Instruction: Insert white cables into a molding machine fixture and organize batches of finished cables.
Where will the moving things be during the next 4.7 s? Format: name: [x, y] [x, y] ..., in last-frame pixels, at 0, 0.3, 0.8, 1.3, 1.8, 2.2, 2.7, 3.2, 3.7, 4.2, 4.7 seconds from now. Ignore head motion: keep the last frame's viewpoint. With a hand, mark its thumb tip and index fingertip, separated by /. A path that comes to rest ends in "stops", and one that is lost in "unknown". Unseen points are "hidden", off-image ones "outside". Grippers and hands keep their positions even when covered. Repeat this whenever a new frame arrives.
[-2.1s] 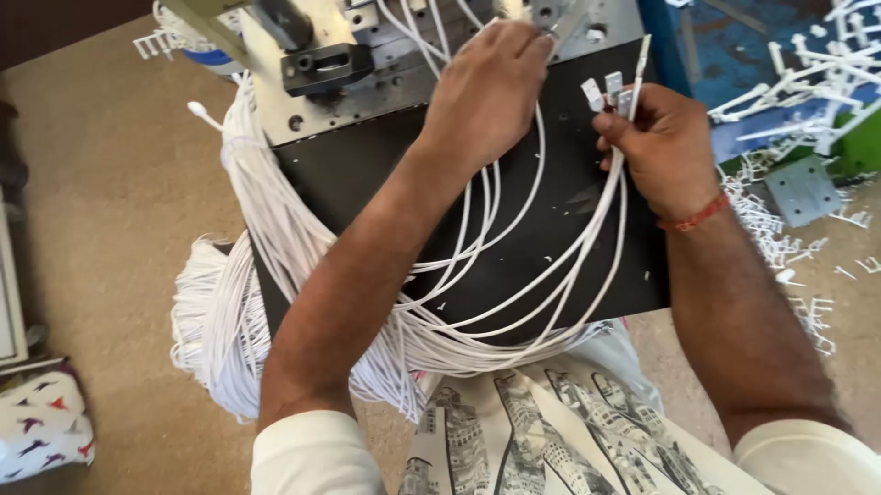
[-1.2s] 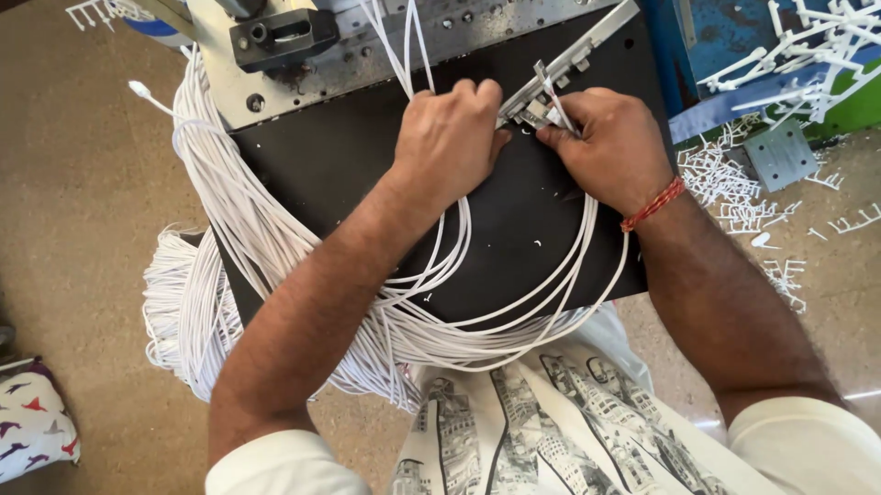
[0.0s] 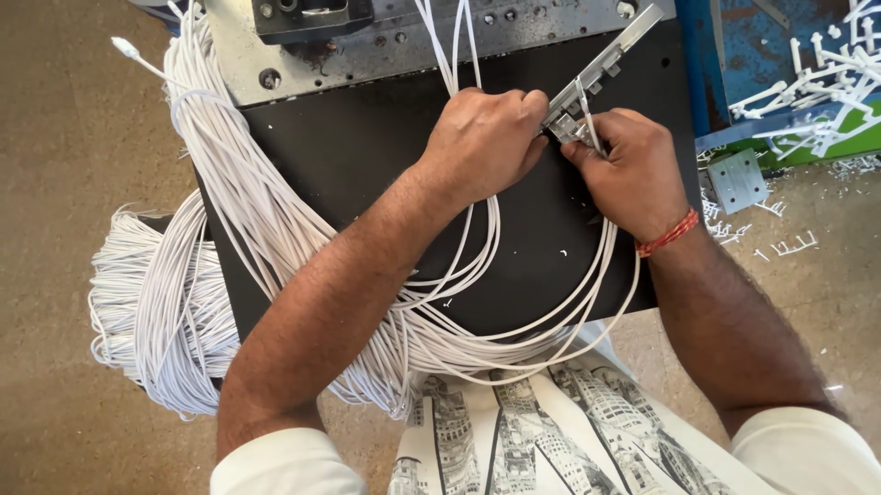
metal fixture bar with four prongs: [596, 70] [589, 76] [591, 81] [586, 83] [584, 84] stops
bunch of four white USB cables: [603, 268] [614, 255] [623, 250] [612, 253] [619, 243] [616, 254] [613, 251] [619, 251] [623, 251] [619, 248] [626, 254]
left hand: [537, 137]/[520, 126] [536, 145]/[515, 131] [537, 155]/[513, 134] [529, 159]/[515, 130] [534, 153]/[509, 128] [529, 152]/[505, 135] [532, 154]/[508, 133] [530, 154]/[506, 136] [532, 156]/[507, 136] [532, 160]/[511, 137] [531, 160]/[515, 130]
right hand: [567, 145]/[574, 132] [584, 137]/[595, 114] [596, 131]/[593, 136] [570, 122]/[576, 121] [680, 99]/[686, 64] [623, 125]/[629, 106] [604, 122]/[616, 107] [610, 114]/[608, 112] [616, 111]/[609, 117] [627, 76]/[625, 74] [702, 65]/[674, 73]

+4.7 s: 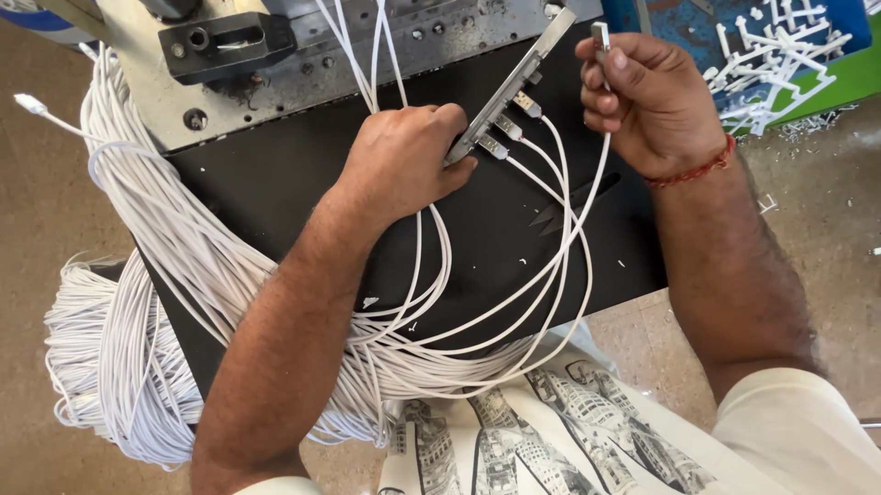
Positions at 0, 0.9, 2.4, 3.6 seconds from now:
metal fixture bar with four prongs: [512, 85] [517, 80] [499, 119] [499, 119]
metal fixture bar with four prongs: hidden hidden outside [341, 155]
bunch of four white USB cables: [564, 254] [569, 256] [541, 356] [541, 356]
bunch of four white USB cables: [434, 234] [434, 234] [409, 137] [457, 370]
left hand: [470, 165]/[449, 136] [473, 163]/[443, 148] [382, 26]/[419, 26] [490, 409]/[509, 417]
right hand: [620, 50]/[595, 61] [569, 67]/[565, 99] outside [516, 377]/[458, 372]

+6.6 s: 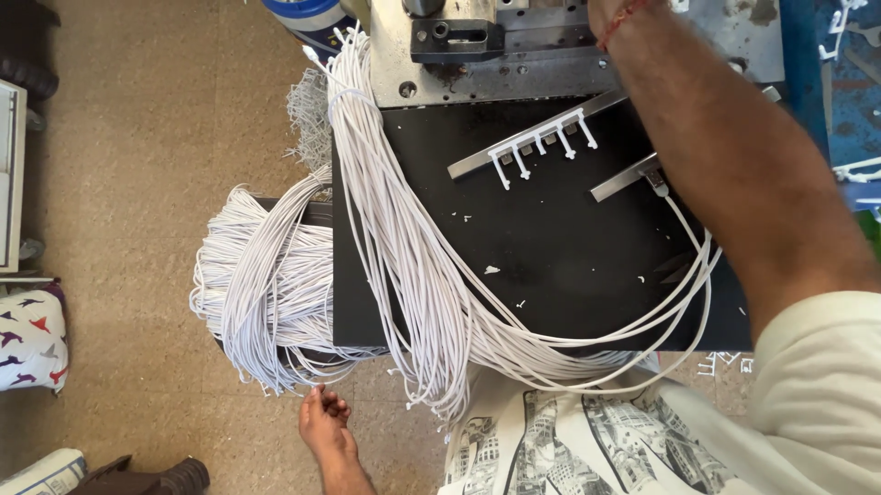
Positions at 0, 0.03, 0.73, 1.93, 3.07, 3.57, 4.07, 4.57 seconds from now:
metal fixture bar with four prongs: [647, 166] [647, 166] [670, 161] hidden hidden outside hidden hidden
bunch of four white USB cables: [697, 278] [697, 278] [707, 288] [593, 153] [591, 186] [585, 171] [591, 171] [601, 198]
left hand: [313, 391]/[322, 388] [314, 391]/[322, 388] [219, 340]/[212, 328] [615, 13]/[618, 46] [554, 11]/outside [546, 9]/outside [550, 22]/outside [358, 381]/[340, 363]
right hand: outside outside [685, 168]/[678, 131] outside [563, 9]/outside outside unknown

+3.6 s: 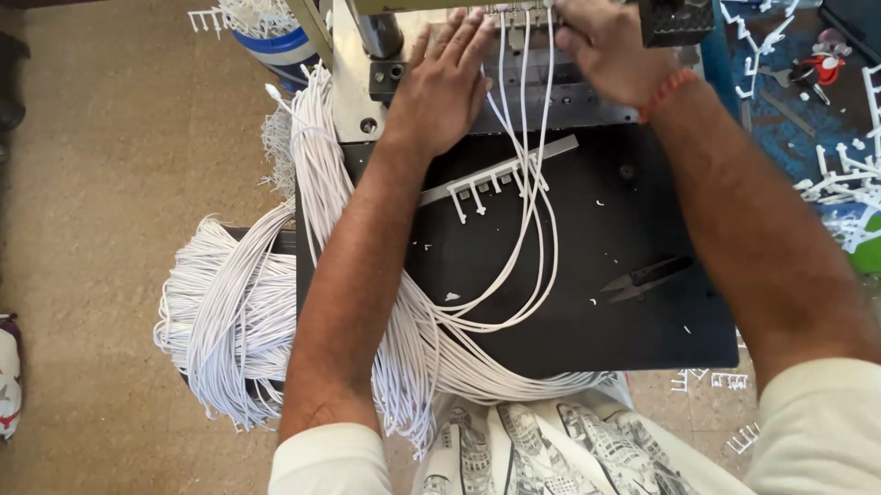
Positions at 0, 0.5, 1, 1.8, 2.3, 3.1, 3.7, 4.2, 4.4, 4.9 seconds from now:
bunch of four white USB cables: [530, 220] [532, 221] [541, 247] stops
bunch of four white USB cables: hidden hidden hidden hidden [537, 414] [553, 394] [579, 303] [590, 326] [583, 351] [581, 392]
left hand: [485, 78]/[488, 20] [487, 90]/[481, 27] [331, 422]/[313, 404] [305, 386]/[288, 364] [312, 403]/[298, 385] [506, 365]/[513, 349] [553, 344]/[544, 348] [550, 364]/[541, 366] [557, 374]/[555, 371] [557, 402]/[561, 384]

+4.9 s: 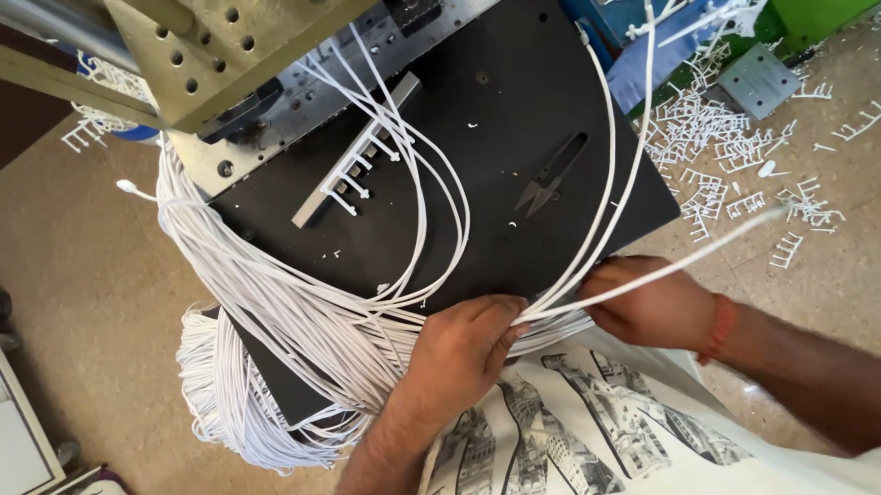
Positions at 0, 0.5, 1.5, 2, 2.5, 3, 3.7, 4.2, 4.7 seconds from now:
metal fixture bar with four prongs: [355, 151] [355, 151] [355, 151] [355, 151] [416, 101] [460, 41] [540, 56] [522, 39] [509, 26]
bunch of four white USB cables: [578, 275] [554, 221] [586, 180] [581, 187] [588, 187] [604, 187] [605, 189] [596, 187] [612, 194]
white comb-shaped plastic runner: [365, 164] [365, 164] [365, 164] [395, 138] [421, 115] [459, 68] [560, 51] hidden hidden
left hand: [525, 327]/[520, 307] [502, 296]/[496, 285] [482, 71]/[494, 20] [444, 83]/[406, 14] [399, 167]/[384, 151] [470, 110]/[445, 69] [516, 6]/outside [529, 51]/[524, 34] [482, 113]/[459, 101]
right hand: [591, 309]/[585, 299] [635, 258]/[612, 170] [545, 127]/[524, 143] [519, 80]/[505, 87] [508, 91]/[502, 85] [523, 63]/[521, 64] [577, 24]/[573, 29] [526, 71]/[519, 50] [521, 106]/[519, 104]

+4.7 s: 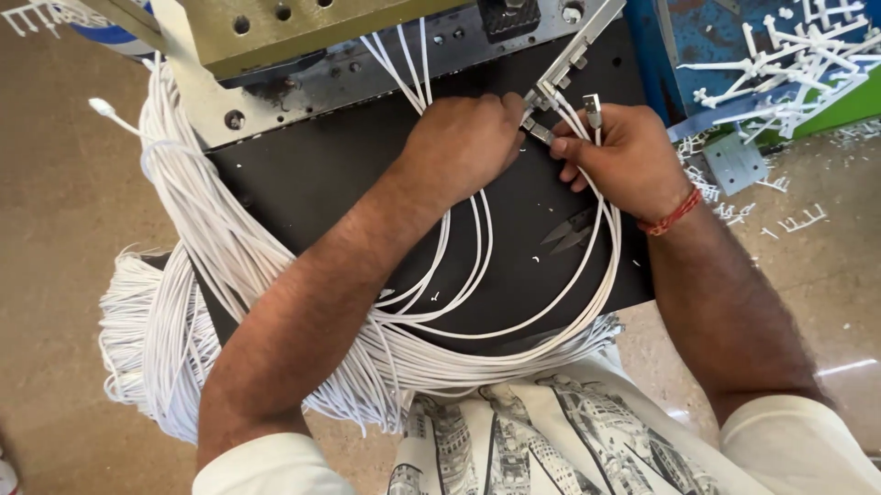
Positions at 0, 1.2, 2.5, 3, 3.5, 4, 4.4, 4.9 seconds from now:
metal fixture bar with four prongs: [567, 60] [548, 73] [538, 91] [533, 98] [536, 99] [534, 106] [541, 99] [541, 99]
bunch of four white USB cables: [606, 247] [619, 245] [608, 264] [607, 268] [606, 269] [615, 263] [606, 247] [596, 244]
left hand: [516, 137]/[496, 117] [529, 168]/[509, 103] [522, 171]/[508, 101] [520, 169]/[505, 108] [521, 169]/[510, 102] [520, 146]/[517, 90] [544, 155]/[540, 148] [545, 155]/[543, 161]
right hand: [557, 143]/[555, 140] [574, 130]/[574, 113] [542, 172]/[553, 157] [541, 175]/[549, 162] [539, 179]/[547, 164] [564, 175]/[567, 167] [577, 154]/[580, 147] [566, 166]/[568, 158]

